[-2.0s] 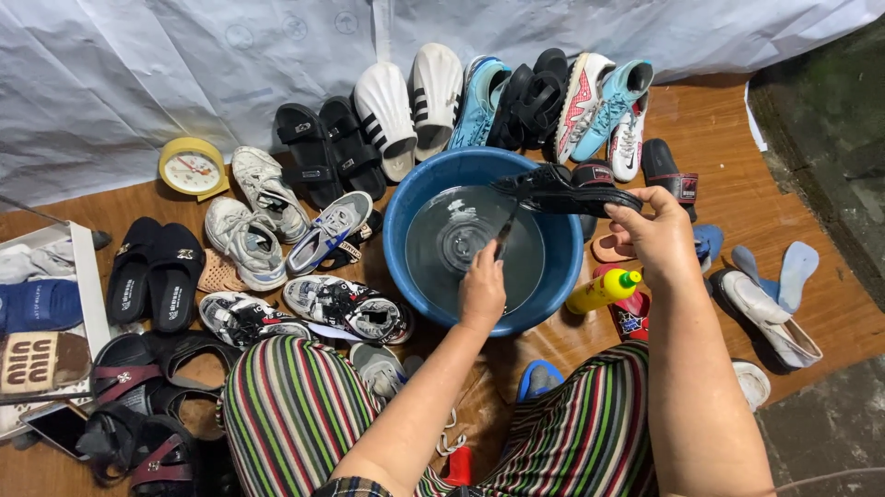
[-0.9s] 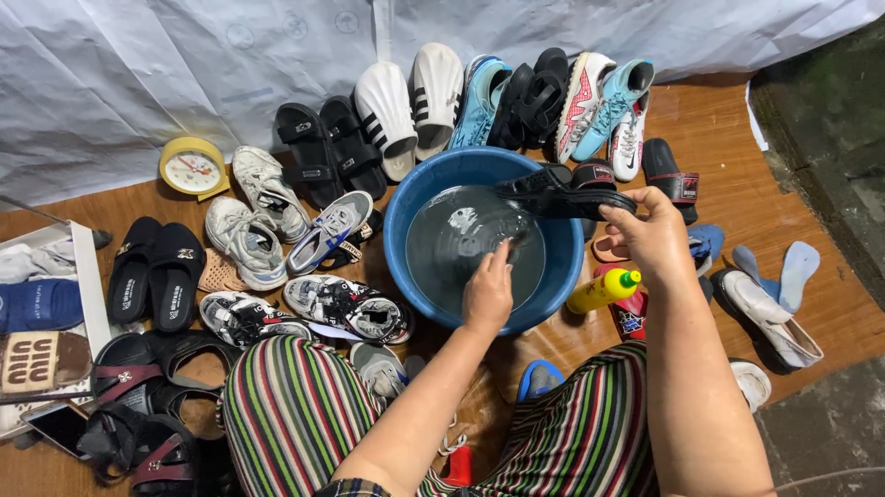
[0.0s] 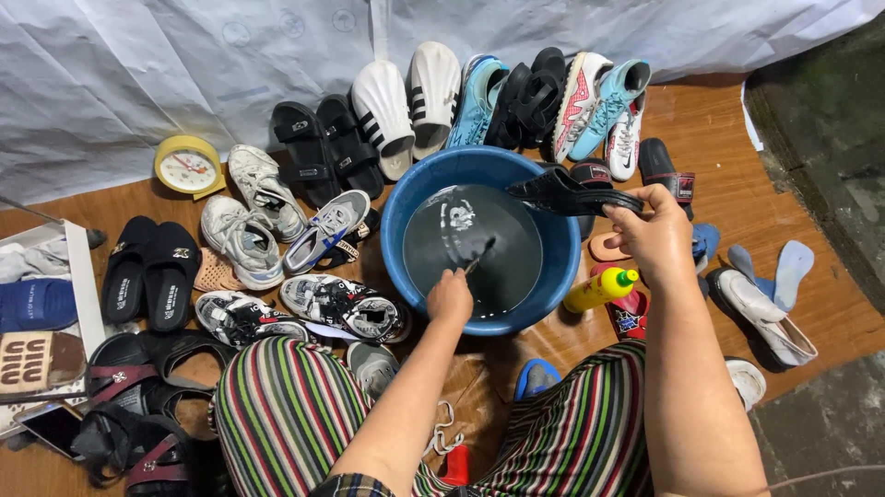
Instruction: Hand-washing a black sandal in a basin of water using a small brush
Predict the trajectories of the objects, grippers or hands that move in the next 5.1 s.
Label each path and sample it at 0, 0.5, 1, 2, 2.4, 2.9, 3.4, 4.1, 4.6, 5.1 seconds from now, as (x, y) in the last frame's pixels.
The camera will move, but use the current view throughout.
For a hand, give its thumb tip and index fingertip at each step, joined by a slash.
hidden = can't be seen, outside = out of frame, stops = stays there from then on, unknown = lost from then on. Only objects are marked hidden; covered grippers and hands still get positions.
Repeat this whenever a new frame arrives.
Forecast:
small dark brush: (477, 258) (459, 270) (546, 222) (488, 213) (482, 218) (495, 232) (504, 218) (503, 222) (513, 223) (510, 224)
left hand: (463, 283)/(461, 272) (460, 289)/(461, 289) (526, 265)/(526, 238) (483, 255)/(476, 237) (474, 252)/(472, 238) (490, 248)/(493, 231) (488, 246)/(490, 232) (481, 244)/(489, 233) (495, 246)/(501, 233) (496, 246)/(502, 234)
right hand: (608, 207)/(622, 197) (609, 210)/(620, 198) (606, 203)/(621, 197) (603, 206)/(616, 198) (607, 209)/(619, 195) (605, 211)/(615, 191) (602, 222)/(608, 190) (623, 204)/(632, 187) (639, 209)/(643, 189) (635, 211)/(636, 190)

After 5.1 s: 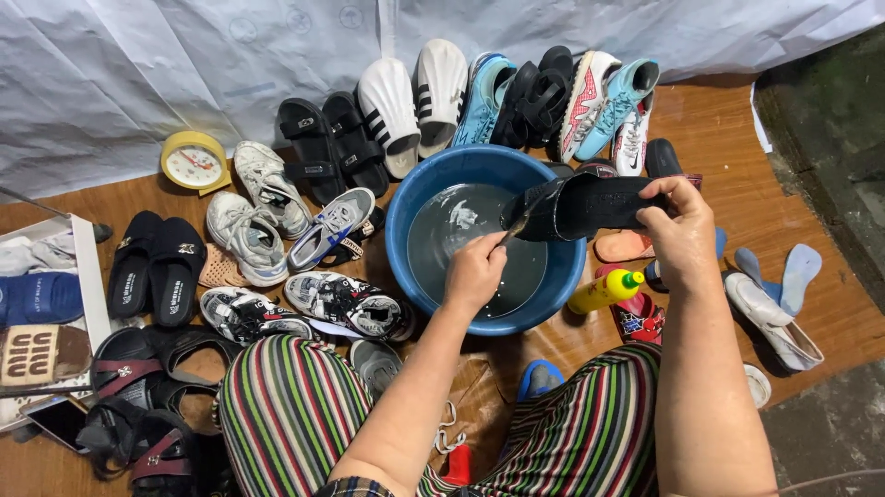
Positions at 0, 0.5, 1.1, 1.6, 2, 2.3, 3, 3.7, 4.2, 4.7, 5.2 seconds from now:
small dark brush: (516, 225) (514, 220) (501, 232) (500, 235) (518, 219) (490, 241) (472, 256) (518, 215) (530, 219) (535, 216) (495, 211)
left hand: (501, 247)/(508, 234) (495, 245)/(501, 232) (480, 254)/(491, 246) (475, 257)/(483, 250) (498, 245)/(506, 232) (474, 264)/(476, 257) (461, 270)/(460, 270) (492, 235)/(497, 236) (513, 241)/(512, 241) (514, 243)/(512, 243) (479, 240)/(481, 246)
right hand: (643, 214)/(645, 192) (643, 216)/(638, 195) (639, 214)/(646, 158) (641, 213)/(646, 159) (644, 209)/(645, 164) (654, 204)/(661, 161) (662, 205)/(673, 162) (648, 206)/(651, 167) (648, 205)/(653, 164) (651, 203)/(656, 162) (656, 203)/(657, 168)

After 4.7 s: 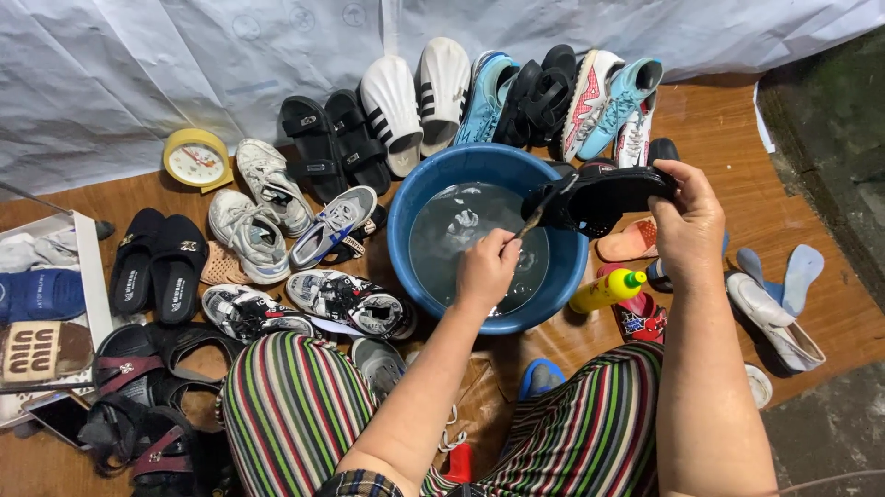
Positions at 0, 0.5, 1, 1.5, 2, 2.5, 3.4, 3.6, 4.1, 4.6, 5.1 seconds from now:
black slide sandal: (597, 199) (600, 200) (598, 200) (606, 203) (602, 197) (597, 195) (597, 190) (603, 191) (620, 183) (585, 204) (595, 208)
small dark brush: (536, 215) (496, 210) (499, 217) (509, 225) (516, 235) (529, 236) (530, 238) (505, 228) (495, 232) (447, 272) (480, 250)
left hand: (515, 242)/(513, 242) (480, 239)/(482, 245) (485, 246)/(486, 250) (497, 252)/(495, 253) (506, 256)/(506, 255) (520, 259)/(515, 260) (521, 264)/(518, 261) (496, 258)/(498, 263) (488, 259)/(487, 267) (461, 297)/(463, 293) (466, 278)/(472, 269)
right hand: (653, 203)/(658, 161) (658, 202)/(659, 167) (659, 202)/(667, 167) (669, 204)/(678, 170) (667, 200)/(679, 173) (659, 197)/(675, 173) (660, 200)/(677, 176) (661, 200)/(678, 180) (671, 199)/(698, 176) (628, 209)/(642, 184) (631, 198)/(651, 181)

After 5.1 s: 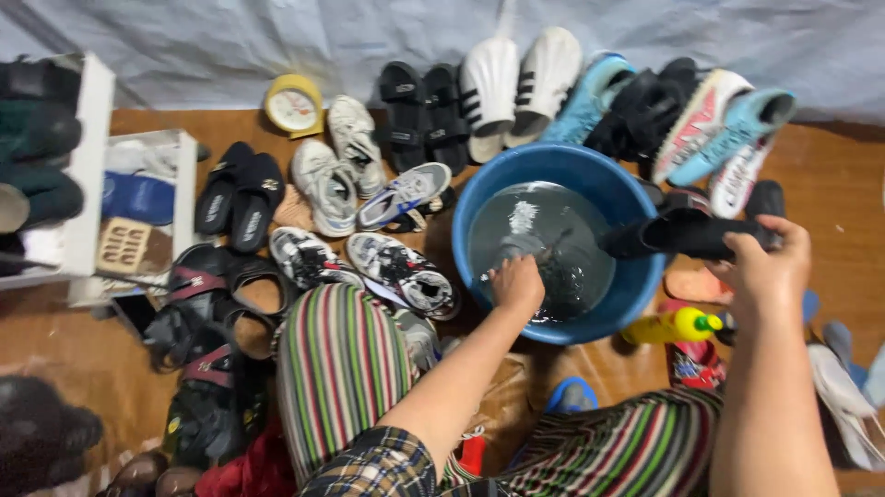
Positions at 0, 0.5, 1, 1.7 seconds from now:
black slide sandal: (687, 236) (717, 213) (615, 243) (727, 200)
small dark brush: (546, 251) (544, 250) (567, 244) (624, 230)
left hand: (525, 276)/(532, 269) (530, 260)/(528, 267) (484, 277)/(483, 279) (560, 263)/(576, 241)
right hand: (733, 233)/(762, 221) (769, 242)/(791, 212) (653, 248)/(654, 218) (766, 297)/(769, 266)

